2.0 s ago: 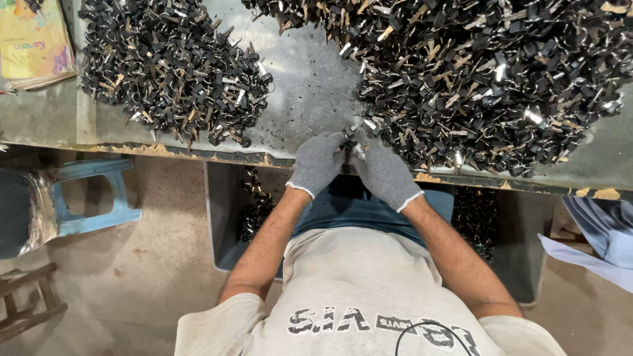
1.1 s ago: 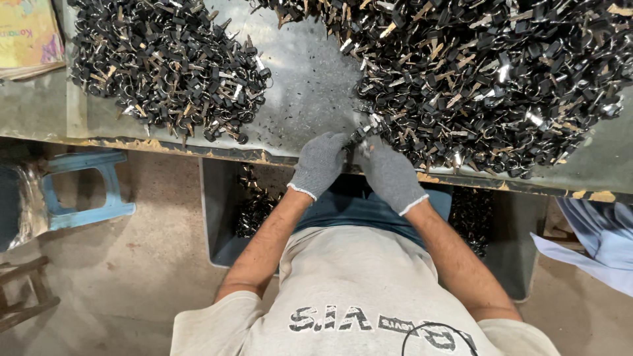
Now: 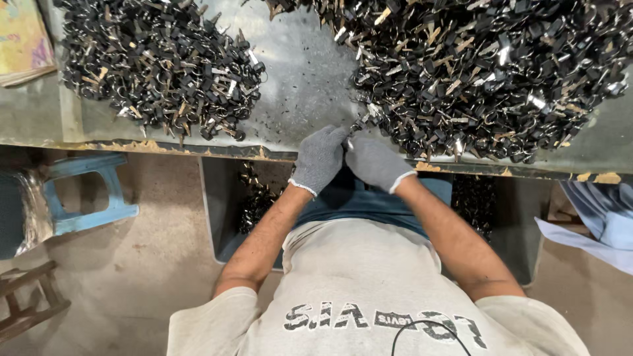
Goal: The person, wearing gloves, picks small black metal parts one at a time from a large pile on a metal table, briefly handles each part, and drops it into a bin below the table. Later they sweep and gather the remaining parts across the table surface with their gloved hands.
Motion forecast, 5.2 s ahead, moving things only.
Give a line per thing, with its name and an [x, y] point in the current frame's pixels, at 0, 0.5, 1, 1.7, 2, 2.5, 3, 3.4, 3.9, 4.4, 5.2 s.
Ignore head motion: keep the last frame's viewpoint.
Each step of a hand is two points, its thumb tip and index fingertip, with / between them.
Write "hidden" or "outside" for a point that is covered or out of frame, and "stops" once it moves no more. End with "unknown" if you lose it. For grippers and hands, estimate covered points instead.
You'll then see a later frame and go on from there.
left hand: [338, 142]/[347, 132] [341, 145]/[339, 140] [344, 153]/[341, 148] [337, 135]/[332, 115] [339, 141]/[340, 135] [341, 105]/[348, 90] [345, 136]/[353, 114] [340, 139]/[332, 125] [341, 143]/[340, 127] [340, 127]/[340, 119] [338, 135]/[339, 128]
right hand: [351, 154]/[357, 150] [365, 153]/[368, 137] [367, 150]/[371, 141] [370, 153]/[385, 146] [362, 146]/[367, 134] [360, 151]/[367, 140] [360, 158]/[371, 135] [358, 155]/[368, 139] [354, 139]/[364, 129] [372, 141]/[379, 143] [357, 147]/[358, 142]

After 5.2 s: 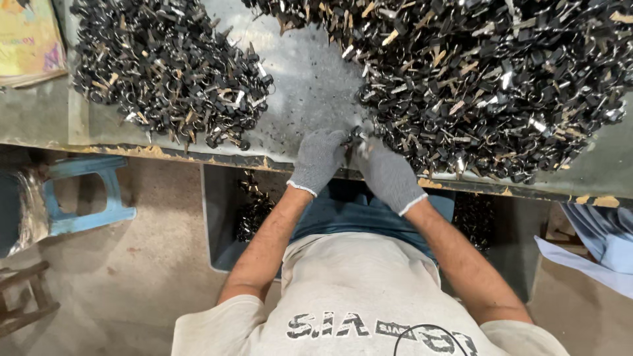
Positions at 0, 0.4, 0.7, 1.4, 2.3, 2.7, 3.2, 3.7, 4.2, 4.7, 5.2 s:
black-headed keys on ring: hidden [350, 136] [349, 136] [354, 147] [296, 123] hidden hidden hidden hidden hidden hidden
black-headed keys on ring: hidden hidden hidden hidden hidden hidden [360, 114] [357, 131] [358, 140] hidden hidden
left hand: [341, 148]/[342, 141] [337, 150]/[341, 130] [342, 150]/[338, 141] [344, 161]/[343, 152] [301, 120]/[293, 107] [357, 108]/[355, 96] [360, 125]/[357, 108] [345, 151]/[344, 143] [346, 151]/[346, 145] [342, 157]/[338, 154] [345, 162]/[340, 158]
right hand: [359, 160]/[361, 155] [356, 158]/[365, 146] [351, 148]/[358, 148] [360, 160]/[372, 145] [361, 162]/[372, 139] [362, 165]/[373, 143] [363, 165]/[373, 143] [354, 161]/[362, 144] [368, 157]/[372, 147] [363, 169]/[366, 145] [357, 162]/[364, 153]

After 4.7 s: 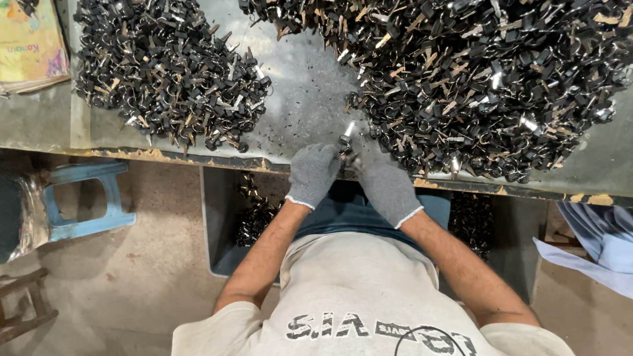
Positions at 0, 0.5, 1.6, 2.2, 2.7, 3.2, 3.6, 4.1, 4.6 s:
left hand: [339, 160]/[336, 156] [343, 164]/[338, 160] [341, 155]/[342, 146] [342, 152]/[341, 146] [339, 155]/[340, 147] [338, 159]/[342, 144] [340, 161]/[346, 143] [338, 157]/[337, 151] [333, 161]/[336, 143]
right hand: [360, 171]/[363, 147] [354, 164]/[361, 155] [357, 168]/[360, 158] [361, 164]/[364, 158] [359, 158]/[364, 154] [362, 163]/[364, 146] [350, 171]/[357, 161] [359, 165]/[365, 150] [360, 170]/[361, 152]

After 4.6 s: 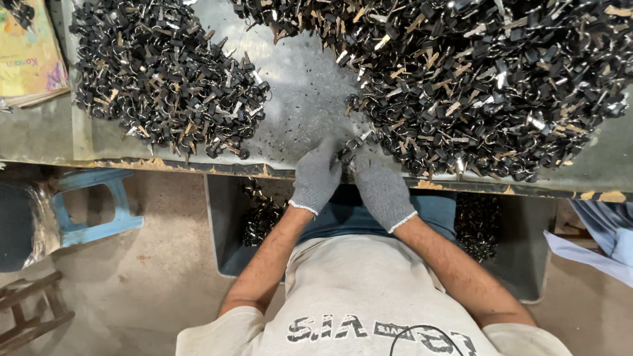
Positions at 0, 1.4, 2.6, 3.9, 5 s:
black-headed keys on ring: hidden [353, 114] [348, 138] [356, 142] hidden
left hand: [336, 162]/[337, 145] [349, 119]/[357, 101] [342, 151]/[338, 144] [346, 152]/[346, 146] [342, 158]/[349, 145]
right hand: [363, 170]/[364, 153] [359, 166]/[362, 134] [365, 162]/[374, 156] [367, 163]/[370, 154] [362, 164]/[369, 158]

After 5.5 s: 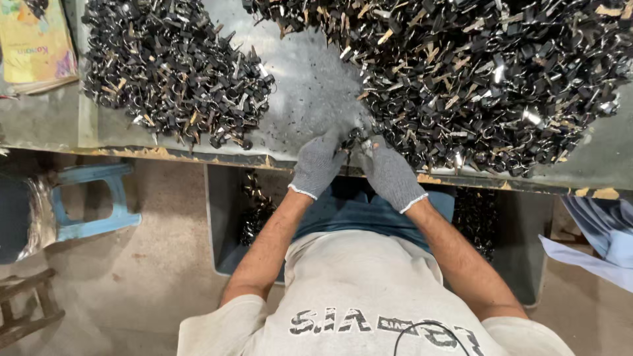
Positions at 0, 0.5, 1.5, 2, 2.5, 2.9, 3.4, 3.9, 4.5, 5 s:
left hand: [343, 150]/[342, 137] [346, 162]/[342, 158] [377, 140]/[379, 129] [356, 150]/[353, 139] [341, 153]/[342, 139] [345, 151]/[348, 142] [344, 154]/[346, 140] [342, 156]/[344, 140] [346, 154]/[341, 150] [348, 156]/[341, 154]
right hand: [362, 155]/[372, 144] [361, 161]/[365, 137] [366, 180]/[374, 171] [357, 186]/[361, 177] [356, 161]/[363, 136] [366, 159]/[370, 144] [362, 165]/[373, 129] [366, 163]/[371, 135] [365, 162]/[373, 128] [363, 174]/[358, 140]

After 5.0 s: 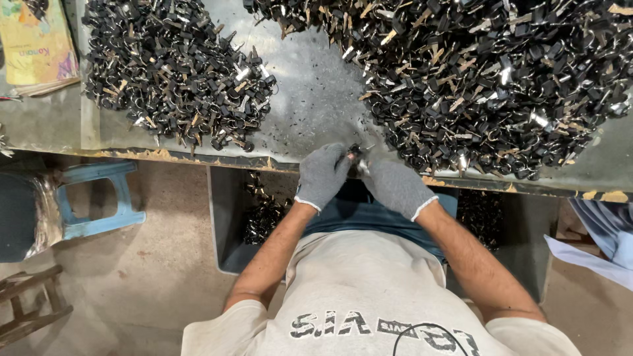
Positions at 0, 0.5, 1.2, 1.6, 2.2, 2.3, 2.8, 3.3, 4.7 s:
left hand: [350, 157]/[343, 154] [352, 162]/[343, 161] [346, 155]/[344, 147] [342, 154]/[343, 140] [345, 160]/[342, 154] [346, 161]/[342, 158] [348, 158]/[342, 158] [349, 161]/[345, 158] [347, 148]/[341, 133]
right hand: [366, 175]/[361, 140] [358, 164]/[365, 153] [362, 165]/[361, 133] [363, 156]/[373, 138] [366, 167]/[370, 122] [369, 164]/[375, 122] [368, 157]/[376, 130] [373, 158]/[376, 123] [367, 167]/[371, 151]

